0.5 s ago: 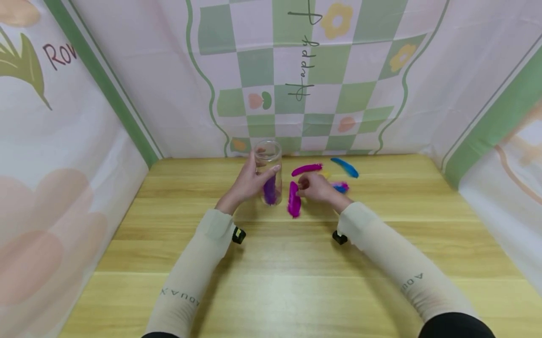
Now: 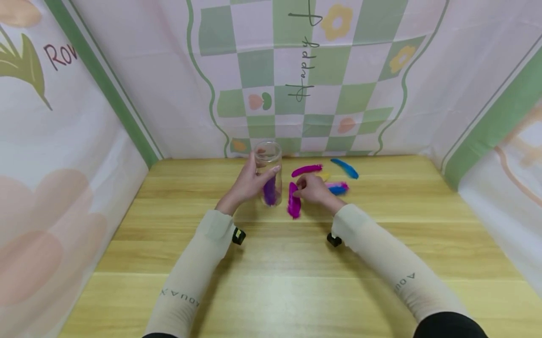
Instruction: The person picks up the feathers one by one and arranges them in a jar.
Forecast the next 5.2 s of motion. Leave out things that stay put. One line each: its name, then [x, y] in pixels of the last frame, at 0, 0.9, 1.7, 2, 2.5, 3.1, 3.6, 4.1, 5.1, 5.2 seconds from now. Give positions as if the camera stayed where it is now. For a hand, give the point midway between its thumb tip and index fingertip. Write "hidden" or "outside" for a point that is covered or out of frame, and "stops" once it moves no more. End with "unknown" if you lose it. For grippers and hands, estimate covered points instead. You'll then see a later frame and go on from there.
magenta feather: [294, 201] [294, 200] [296, 193] [297, 188] [298, 183] [299, 171] [296, 159] [293, 149] [283, 127] [283, 127]
right hand: [306, 190] [306, 187] [311, 178] [310, 174] [312, 169] [314, 157] [312, 145] [308, 133] [301, 113] [300, 112]

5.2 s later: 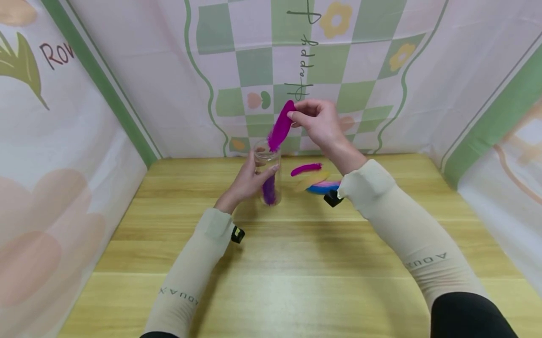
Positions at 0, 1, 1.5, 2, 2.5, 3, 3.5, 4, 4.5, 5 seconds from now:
magenta feather: [282, 126] [275, 139] [273, 144] [271, 150] [270, 156] [272, 188] stops
right hand: [299, 111] [292, 126] [291, 131] [287, 135] [284, 141] [282, 142] [290, 142] [300, 147] [309, 152] [322, 157]

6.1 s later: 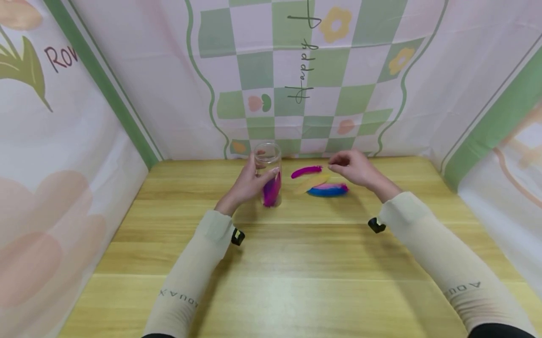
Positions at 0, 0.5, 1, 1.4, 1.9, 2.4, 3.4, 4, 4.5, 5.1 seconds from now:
blue feather: [326, 192] [326, 192] [326, 192] [326, 192] [324, 193] [323, 192] [320, 182] [323, 178] [320, 171] [317, 165]
right hand: [340, 166] [345, 176] [350, 183] [352, 186] [350, 195] [349, 193] [346, 175] [341, 165] [337, 156] [331, 147]

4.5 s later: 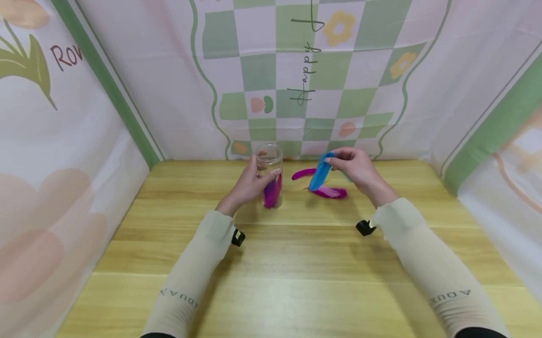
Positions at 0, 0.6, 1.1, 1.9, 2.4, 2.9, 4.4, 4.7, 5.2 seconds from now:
blue feather: [321, 173] [318, 166] [317, 163] [302, 151] [293, 140] [285, 135] [273, 158] [272, 162] [269, 194]
right hand: [338, 158] [332, 149] [328, 145] [316, 135] [311, 123] [302, 119] [285, 145] [283, 147] [282, 148]

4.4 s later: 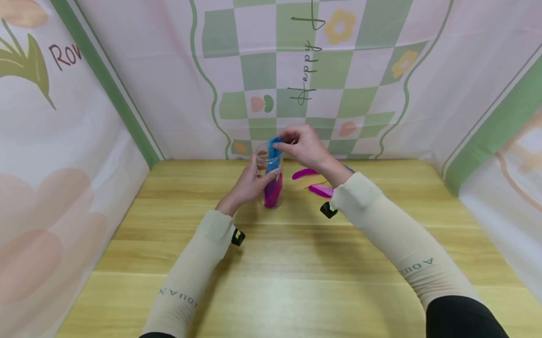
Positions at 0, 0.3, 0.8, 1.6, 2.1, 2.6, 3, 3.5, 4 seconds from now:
blue feather: [274, 158] [272, 162] [269, 193] stops
right hand: [285, 144] [284, 147] [282, 147] [291, 151] [302, 155] [313, 158] [321, 159] [328, 161] [335, 166]

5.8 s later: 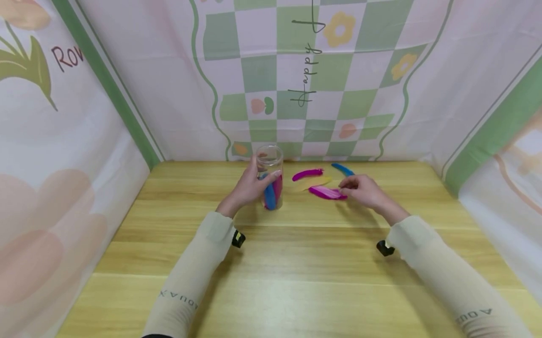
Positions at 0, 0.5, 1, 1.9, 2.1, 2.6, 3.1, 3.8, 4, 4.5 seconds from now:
right hand: [350, 190] [351, 195] [349, 194] [345, 186] [346, 185] [354, 189] [361, 188] [364, 182] [361, 183] [357, 180]

